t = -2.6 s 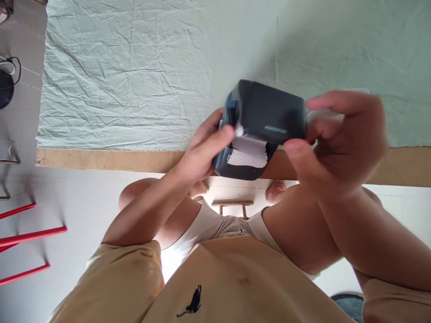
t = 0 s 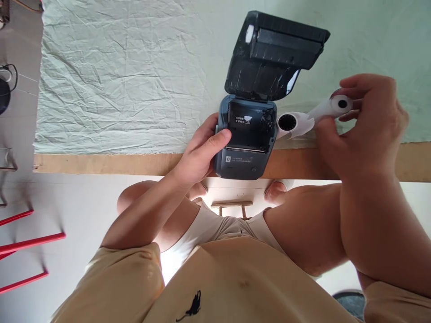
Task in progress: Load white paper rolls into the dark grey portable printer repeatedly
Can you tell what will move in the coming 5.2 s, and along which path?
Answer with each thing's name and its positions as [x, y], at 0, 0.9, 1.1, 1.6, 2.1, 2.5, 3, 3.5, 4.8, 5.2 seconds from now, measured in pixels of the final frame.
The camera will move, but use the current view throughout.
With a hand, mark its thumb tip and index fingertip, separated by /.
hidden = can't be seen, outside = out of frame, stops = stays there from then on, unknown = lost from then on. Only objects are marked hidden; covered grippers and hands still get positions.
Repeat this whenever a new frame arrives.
dark grey portable printer: [251, 119] [251, 121] [250, 121] [251, 121] [245, 124] [247, 118] [250, 120] [248, 137] [251, 131] [249, 132]
white paper roll with narrow core: [331, 108] [332, 112] [333, 108] [327, 107] [271, 123] [249, 131] [249, 142] [248, 164] stops
left hand: [222, 120]/[235, 129] [224, 121]/[236, 129] [228, 124]/[236, 132] [229, 129]/[238, 131] [225, 132]/[235, 133] [228, 133]/[239, 133] [232, 157]/[229, 95] [233, 161]/[231, 100] [230, 138]/[240, 110] [243, 138]/[242, 114]
right hand: [313, 126]/[327, 90] [306, 130]/[320, 92] [308, 129]/[325, 86] [306, 126]/[315, 91] [264, 134]/[249, 118] [264, 125]/[261, 146] [252, 136]/[252, 126] [291, 132]/[295, 163] [253, 146]/[276, 165] [255, 149]/[279, 167]

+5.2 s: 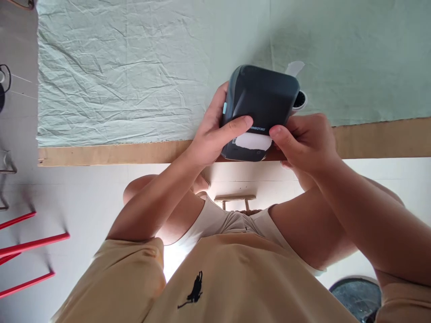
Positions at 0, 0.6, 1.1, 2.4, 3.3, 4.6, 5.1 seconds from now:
dark grey portable printer: [257, 110] [257, 110] [255, 113] [258, 90] [256, 96] stops
white paper roll with wide core: [299, 100] [299, 100] [299, 100] [299, 100] [299, 100] [293, 105] [293, 106]
white paper roll with narrow core: [253, 142] [252, 139] [252, 137] [254, 110] [355, 63] [334, 69] [334, 69]
left hand: [253, 112]/[249, 93] [249, 98]/[247, 92] [224, 85]/[239, 94] [234, 94]/[244, 102] [233, 82]/[246, 102] [227, 94]/[249, 99] [222, 88]/[249, 100]
right hand: [265, 124]/[286, 149] [253, 126]/[292, 146] unknown

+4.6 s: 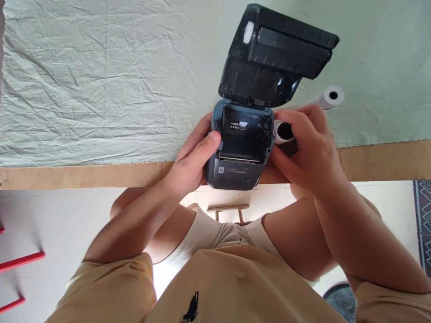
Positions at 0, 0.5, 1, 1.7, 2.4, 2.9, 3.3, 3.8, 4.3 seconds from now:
dark grey portable printer: [244, 126] [244, 125] [245, 126] [244, 121] [246, 134] [242, 144] stops
white paper roll with wide core: [283, 132] [283, 133] [301, 134] [236, 144] [245, 151] [238, 172] [237, 172] [232, 171] [232, 168]
left hand: [212, 128]/[238, 125] [206, 121]/[238, 125] [204, 128]/[237, 125] [201, 123]/[236, 128] [232, 162]/[219, 97] [225, 152]/[229, 113] [223, 151]/[232, 118] [205, 117]/[234, 122] [216, 69]/[246, 85]
right hand: [272, 142]/[266, 121] [276, 147]/[264, 113] [259, 149]/[261, 107] [233, 164]/[236, 173] [308, 142]/[306, 89] [240, 155]/[248, 110] [241, 160]/[245, 108] [237, 168]/[253, 103] [238, 167]/[252, 103]

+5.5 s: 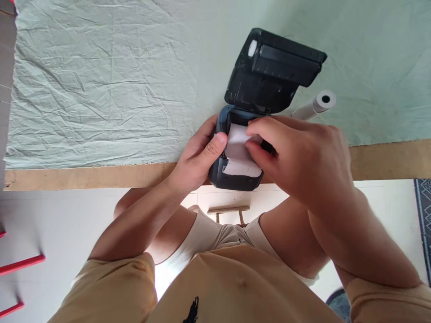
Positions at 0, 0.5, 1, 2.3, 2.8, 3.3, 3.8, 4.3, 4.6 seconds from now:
dark grey portable printer: [246, 123] [244, 131] [245, 131] [245, 131] [246, 130] [245, 128] [245, 128] [247, 135] [245, 146]
white paper roll with wide core: [242, 144] [322, 115] [379, 95] [348, 99] stops
white paper roll with narrow core: [317, 106] [317, 106] [317, 106] [290, 121] [293, 144] [245, 136] [243, 146] [245, 155] [245, 172]
left hand: [225, 129]/[239, 128] [217, 123]/[239, 126] [220, 120]/[238, 127] [219, 126]/[241, 126] [219, 129]/[240, 126] [222, 137]/[239, 129] [239, 166]/[225, 104] [244, 190]/[233, 111] [231, 177]/[224, 107]

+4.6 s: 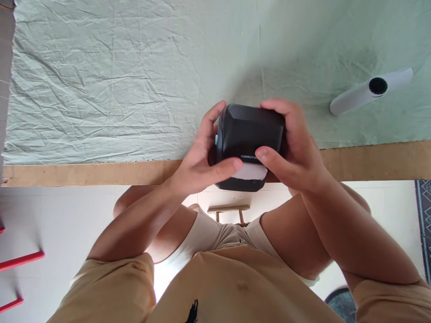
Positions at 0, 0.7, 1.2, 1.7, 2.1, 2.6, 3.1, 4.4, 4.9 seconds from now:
dark grey portable printer: [249, 144] [246, 136] [245, 135] [250, 125] [253, 123] [256, 127] [253, 129] [249, 126] [248, 126]
white paper roll with narrow core: [249, 170] [242, 165] [239, 163] [247, 139] [249, 141] [254, 145] [359, 104] [294, 116] [294, 116]
left hand: [234, 175]/[227, 104] [191, 109]/[236, 112] [188, 100]/[237, 129] [225, 119]/[237, 138] [232, 134]/[237, 141] [242, 143]/[236, 149] [226, 124]/[243, 140] [217, 123]/[234, 131] [220, 124]/[236, 131]
right hand: [252, 151]/[250, 111] [249, 156]/[265, 87] [242, 164]/[262, 99] [246, 143]/[250, 115] [264, 132]/[253, 136] [258, 145]/[252, 136] [338, 108]/[323, 89] [253, 157]/[259, 114] [263, 155]/[269, 111]

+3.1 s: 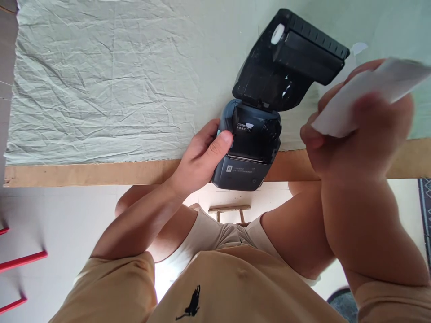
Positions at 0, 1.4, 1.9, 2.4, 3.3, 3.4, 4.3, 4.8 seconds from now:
dark grey portable printer: [253, 127] [248, 124] [247, 125] [249, 125] [248, 124] [248, 124] [249, 125] [247, 120]
white paper roll with wide core: [359, 50] [359, 50] [359, 50] [359, 50] [333, 102] [331, 105] [298, 113] hidden
white paper roll with narrow core: [360, 100] [294, 114] stops
left hand: [225, 122]/[243, 139] [216, 122]/[234, 130] [220, 122]/[235, 130] [220, 126]/[235, 133] [220, 129]/[235, 133] [218, 128]/[235, 132] [222, 129]/[235, 133] [228, 137]/[237, 134]
right hand: [338, 105]/[323, 86] [253, 156]/[259, 112] [263, 153]/[269, 108] unknown

